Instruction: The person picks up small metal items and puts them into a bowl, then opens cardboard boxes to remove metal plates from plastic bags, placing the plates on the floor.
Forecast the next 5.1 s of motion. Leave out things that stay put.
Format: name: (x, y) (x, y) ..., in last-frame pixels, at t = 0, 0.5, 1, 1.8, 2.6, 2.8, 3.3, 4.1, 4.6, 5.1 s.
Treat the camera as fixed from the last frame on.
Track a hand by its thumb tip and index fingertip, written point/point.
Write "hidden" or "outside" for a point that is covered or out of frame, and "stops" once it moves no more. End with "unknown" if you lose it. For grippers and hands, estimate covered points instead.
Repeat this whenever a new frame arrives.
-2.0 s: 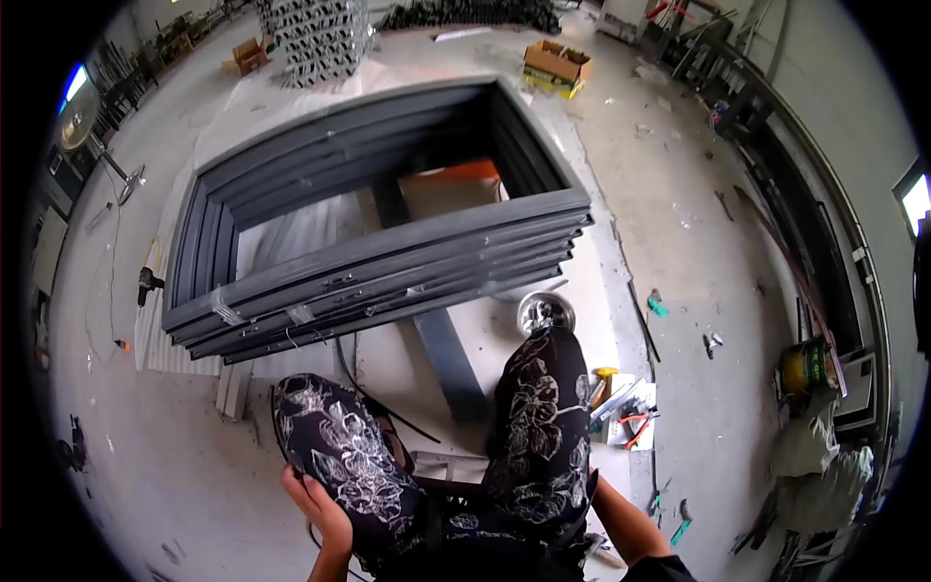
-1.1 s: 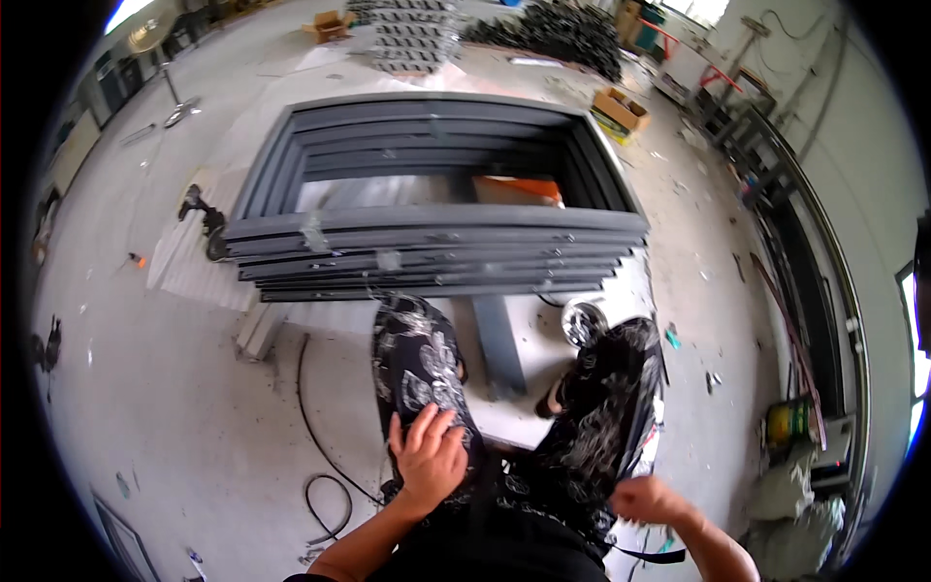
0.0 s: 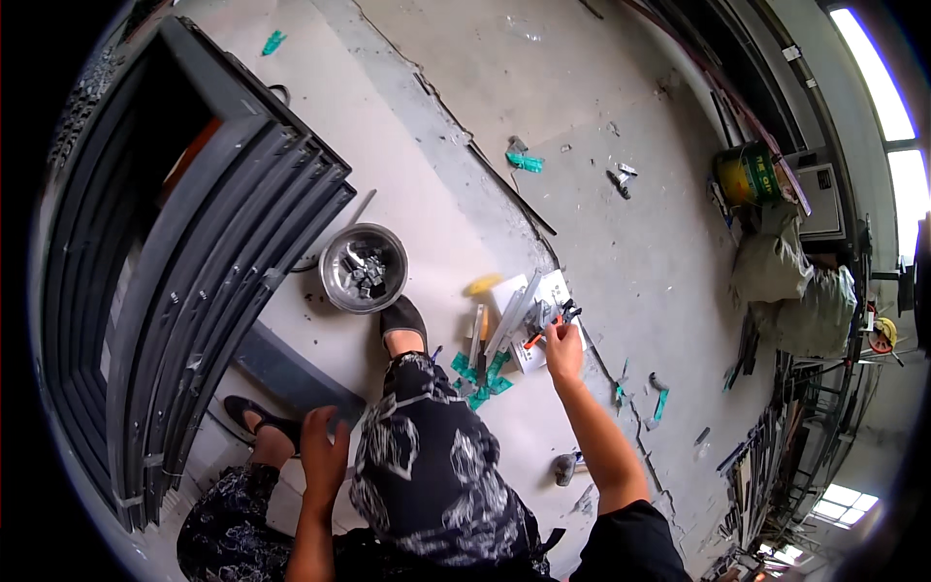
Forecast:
orange-handled pliers: (551, 326) (565, 329) (555, 370) (488, 378) stops
long silver metal strips: (512, 314) (512, 314) (512, 314) (511, 302) (440, 325) stops
silver staple gun: (537, 316) (537, 316) (537, 316) (537, 316) (537, 316) (545, 316) (467, 303) (450, 318) stops
white cardboard box: (516, 317) (516, 317) (516, 317) (516, 317) (516, 317) (516, 317) (516, 317) (520, 306) (524, 310) (535, 319)
left hand: (340, 425)/(333, 412) (358, 390)/(356, 383) (352, 363)/(350, 355) (369, 373)/(368, 366) (361, 368)/(360, 363) (361, 359)/(360, 353) (403, 370)/(407, 359) (369, 363)/(398, 372) (384, 343)/(408, 350) (386, 337)/(407, 342)
right hand: (546, 328)/(559, 332) (564, 315)/(579, 321) (552, 372)/(561, 375) (509, 326)/(518, 316) (559, 340)/(566, 321) (546, 347)/(556, 334) (465, 342)/(470, 338) (521, 337)/(537, 310) (523, 346)/(538, 305) (556, 333)/(552, 300)

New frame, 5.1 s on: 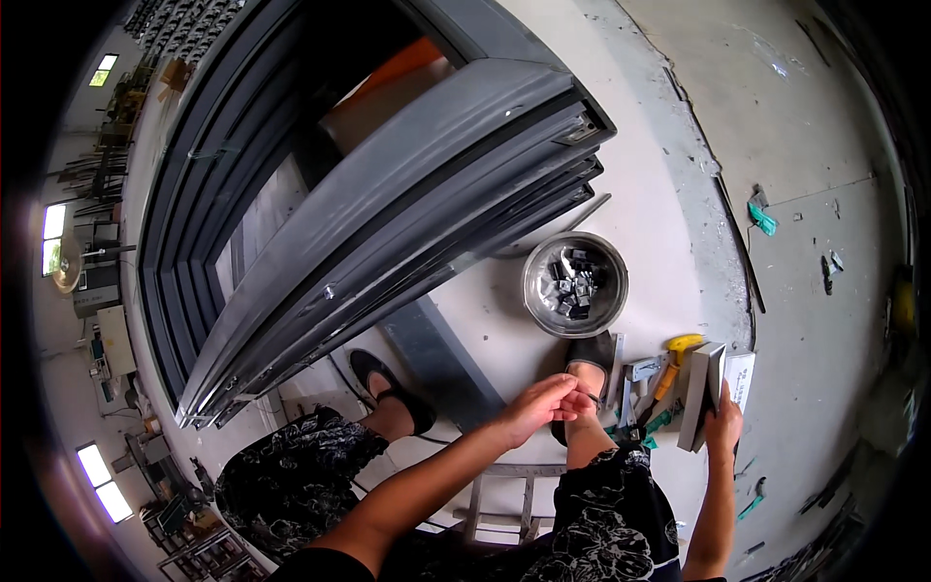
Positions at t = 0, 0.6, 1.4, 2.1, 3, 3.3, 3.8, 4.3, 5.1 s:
white cardboard box: (703, 394) (646, 332) (675, 340) (689, 370) (695, 329) (718, 284) stops
white cardboard box: (739, 381) (739, 381) (739, 381) (739, 381) (739, 381) (739, 381) (739, 381) (726, 397) (727, 392)
plastic bag of metal plates: hidden hidden (654, 336) (663, 331) (570, 323) (493, 359) (474, 363) (506, 331) (506, 331)
left hand: (567, 379)/(585, 389) (660, 361)/(624, 326) (632, 328)/(620, 289) (673, 347)/(668, 326) (508, 303)/(533, 292) (462, 335)/(476, 330) (473, 344)/(457, 340) (485, 346)/(461, 340) (500, 355)/(498, 343)
right hand: (713, 414)/(725, 380) (666, 384)/(680, 342) (696, 367)/(696, 329) (687, 404)/(686, 381) (723, 356)/(725, 337) (738, 310)/(732, 306) (732, 398)/(739, 391) (711, 417)/(739, 407) (705, 417)/(742, 398)

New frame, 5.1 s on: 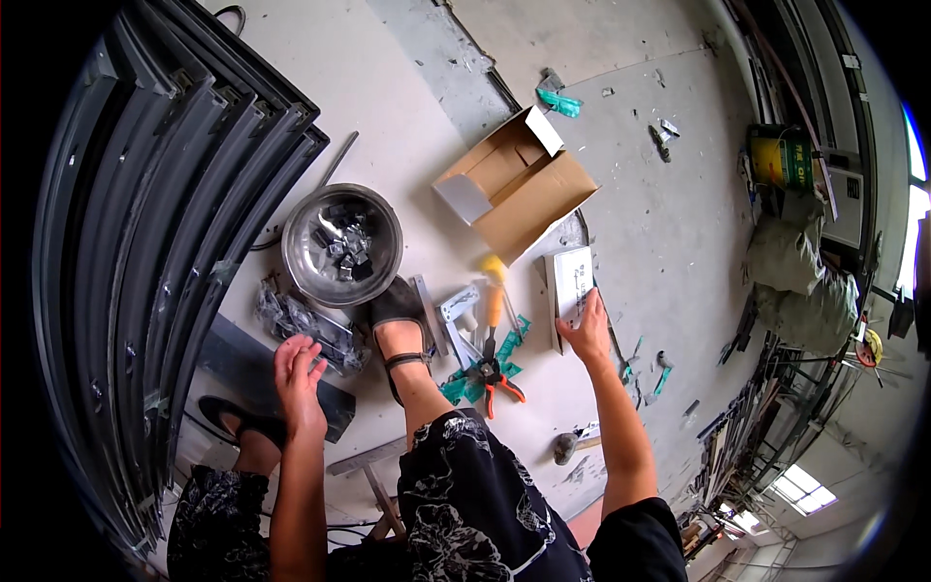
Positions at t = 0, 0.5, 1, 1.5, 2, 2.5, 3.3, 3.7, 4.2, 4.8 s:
white cardboard box: (570, 295) (548, 339) (347, 294) (361, 292) (324, 289) (300, 335) (252, 387) (243, 386) (265, 375) (294, 383)
bundle of plastic-wrapped metal parts: hidden hidden hidden (369, 308) (327, 314) (299, 363) (328, 339) (310, 326) (301, 312) (301, 312)
small metal pieces: hidden hidden hidden hidden hidden hidden hidden (276, 406) (288, 389) (313, 337)
left hand: (303, 349)/(299, 336) (405, 338)/(406, 319) (421, 313)/(395, 271) (358, 330)/(351, 289) (327, 356)/(292, 310) (309, 401)/(275, 359) (253, 417)/(244, 409) (242, 420)/(234, 423) (258, 409)/(250, 404) (269, 411)/(267, 400)
right hand: (563, 322)/(598, 290) (552, 359)/(587, 324) (452, 339)/(451, 269) (488, 276)/(487, 226) (337, 357)/(343, 282) (318, 402)/(308, 339) (334, 370)/(317, 324) (328, 353)/(333, 310) (309, 409)/(307, 401) (341, 410)/(338, 409)

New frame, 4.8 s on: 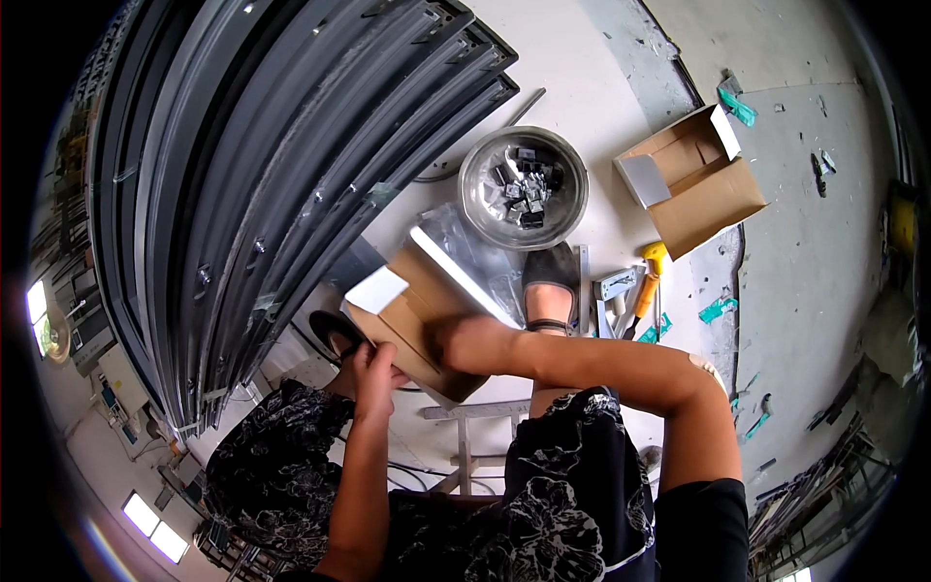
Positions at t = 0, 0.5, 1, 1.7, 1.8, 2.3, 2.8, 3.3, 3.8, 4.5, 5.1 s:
white cardboard box: (426, 320) (396, 283) (382, 330) (414, 339) (420, 321) (779, 324) (737, 330) (737, 330) (737, 330) hidden hidden
small metal pieces: (467, 279) (530, 223) (539, 203) hidden hidden hidden hidden hidden hidden hidden hidden
gray metal handle with plate: hidden hidden hidden hidden hidden (502, 302) (499, 295) (497, 377) (446, 382) outside outside
small clear plastic bag: hidden hidden hidden hidden hidden (502, 302) (499, 295) (501, 368) (448, 360) outside outside
left hand: (388, 341)/(388, 330) (367, 316)/(362, 313) (356, 350)/(349, 339) (384, 324)/(388, 312) (411, 304)/(410, 284) (737, 386)/(746, 332) (519, 300)/(486, 285) (473, 397)/(491, 373) (444, 404)/(455, 365) (303, 562)/(302, 557) outside
right hand: (463, 359)/(460, 357) (537, 232)/(540, 224) (542, 206)/(545, 197) (448, 360)/(447, 285) (460, 373)/(454, 274) (735, 340)/(720, 330) (596, 333)/(590, 329) (573, 297)/(567, 289) (532, 223)/(530, 214) outside outside

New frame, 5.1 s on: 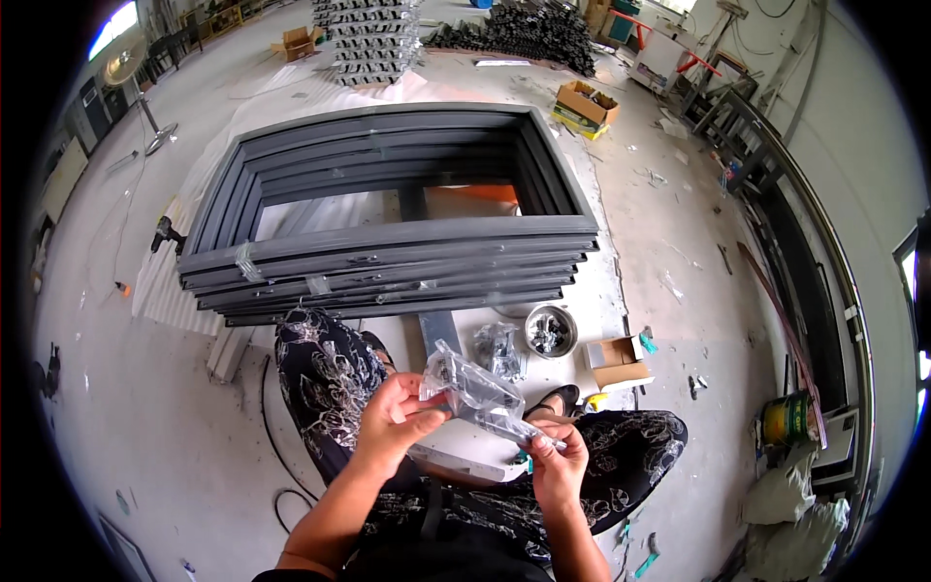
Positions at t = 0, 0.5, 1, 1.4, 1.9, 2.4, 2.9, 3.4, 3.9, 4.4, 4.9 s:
gray metal handle with plate: (484, 404) (432, 414) (388, 482) (405, 475) (412, 477) (426, 476) (460, 466) (475, 446) (463, 429) (460, 421) (458, 418)
small clear plastic bag: (471, 390) (432, 412) (389, 484) (405, 475) (412, 477) (426, 476) (458, 465) (478, 445) (468, 425) (465, 418) (463, 414)
left hand: (439, 410)/(429, 385) (413, 391)/(411, 397) (386, 440)/(385, 442) (406, 437)/(412, 449) (417, 445)/(420, 458) (439, 431)/(432, 444) (438, 461)/(445, 434) (459, 473)/(448, 453) (435, 455)/(427, 445) (431, 451)/(423, 439) (434, 438)/(428, 431)
right hand: (537, 440)/(544, 437) (491, 447)/(500, 425) (427, 458)/(425, 462) (453, 441)/(456, 443) (459, 446)/(463, 440) (435, 473)/(448, 463) (481, 492)/(490, 485) (507, 462)/(508, 428) (499, 445)/(496, 421) (491, 441)/(484, 431) (468, 436)/(478, 429)

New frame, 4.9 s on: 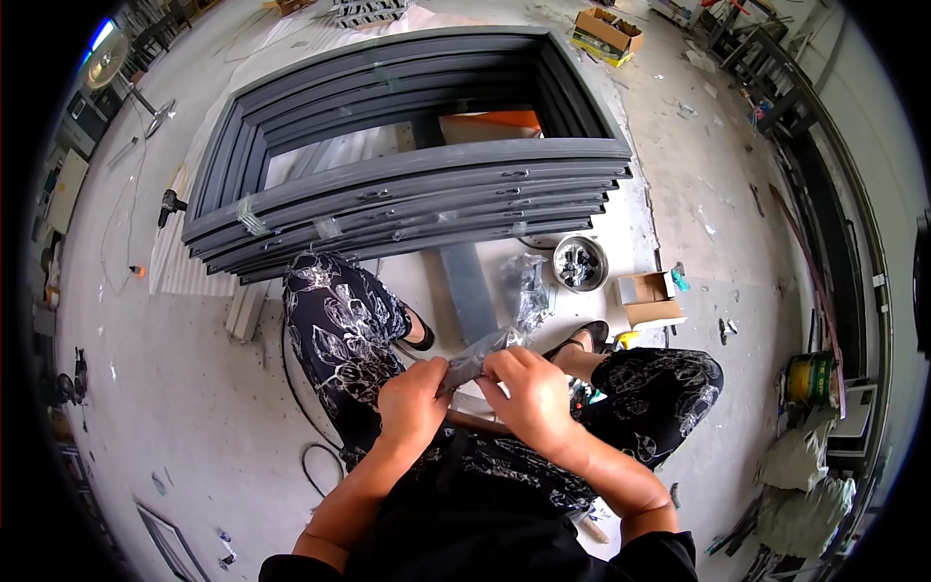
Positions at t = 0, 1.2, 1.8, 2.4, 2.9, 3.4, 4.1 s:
gray metal handle with plate: (473, 362) (502, 388) (484, 395) (485, 418) (525, 373) (562, 324) (658, 259)
small clear plastic bag: (479, 358) (501, 384) (484, 392) (472, 427) (505, 385) (539, 345) (516, 388)
left hand: (448, 383)/(442, 376) (477, 410)/(453, 398) (445, 413)/(440, 400) (467, 438)/(463, 408) (504, 398)/(497, 382) (504, 374)/(500, 371) (497, 407)/(490, 398)
right hand: (485, 382)/(496, 374) (551, 356)/(542, 353) (520, 397)/(517, 374) (467, 453)/(463, 450) (541, 370)/(536, 352) (598, 310)/(589, 306) (691, 256)/(684, 263)

